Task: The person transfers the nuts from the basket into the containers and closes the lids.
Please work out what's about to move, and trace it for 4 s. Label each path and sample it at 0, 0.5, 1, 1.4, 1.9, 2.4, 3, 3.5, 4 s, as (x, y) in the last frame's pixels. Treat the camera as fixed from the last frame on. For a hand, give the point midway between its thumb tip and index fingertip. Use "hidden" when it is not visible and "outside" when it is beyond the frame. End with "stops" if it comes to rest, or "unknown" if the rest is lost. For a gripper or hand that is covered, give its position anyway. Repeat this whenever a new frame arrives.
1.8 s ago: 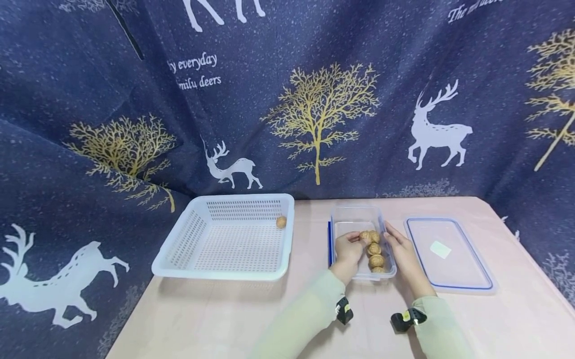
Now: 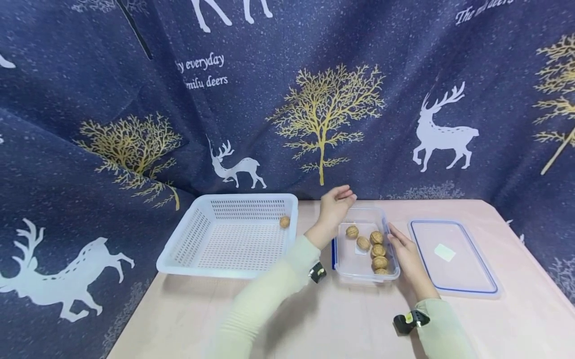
brown walnut: (285, 222) (285, 222) (285, 222) (285, 222) (285, 222) (285, 224) (285, 224) (280, 215) (280, 207)
left hand: (353, 193) (307, 171) (279, 184) (280, 200) (281, 214) (283, 223) (283, 225) (279, 217) (278, 207)

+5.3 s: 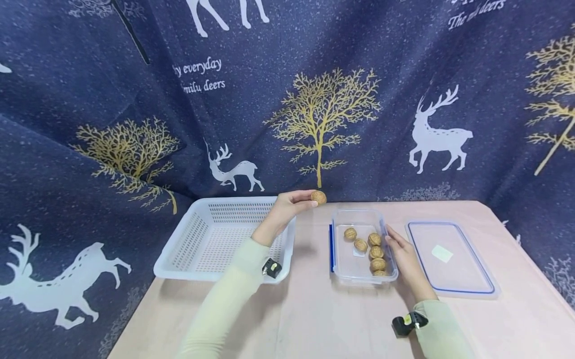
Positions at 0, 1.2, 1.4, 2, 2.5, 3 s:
brown walnut: (319, 197) (365, 248) (369, 252) (367, 249) (367, 253) (364, 260)
left hand: (315, 198) (364, 250) (367, 252) (367, 251) (364, 253) (363, 248)

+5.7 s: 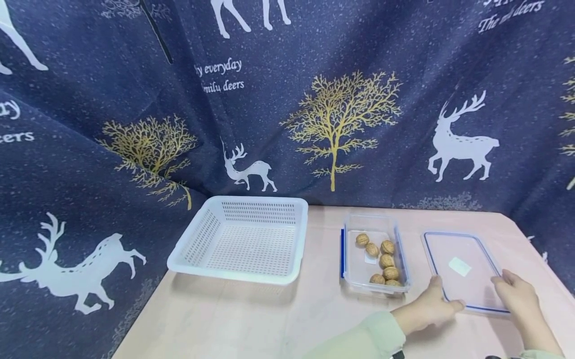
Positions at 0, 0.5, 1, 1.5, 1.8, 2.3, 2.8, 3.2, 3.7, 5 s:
clear lid with blue rim: (465, 271) (463, 263) (460, 253) (429, 240) (423, 234) (407, 229) (391, 219) (384, 212) (379, 204) (385, 226)

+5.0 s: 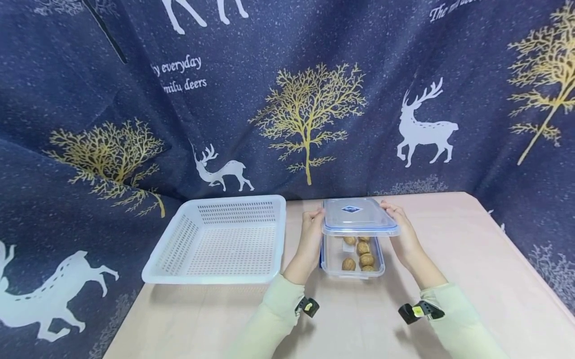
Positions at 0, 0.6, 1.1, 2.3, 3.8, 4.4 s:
clear lid with blue rim: (358, 215) (354, 231) (353, 237) (350, 239) (351, 238) hidden
left hand: (322, 212) (324, 219) (325, 225) (323, 230) (321, 234) unknown
right hand: (384, 206) (380, 214) (376, 220) (372, 222) (378, 228) unknown

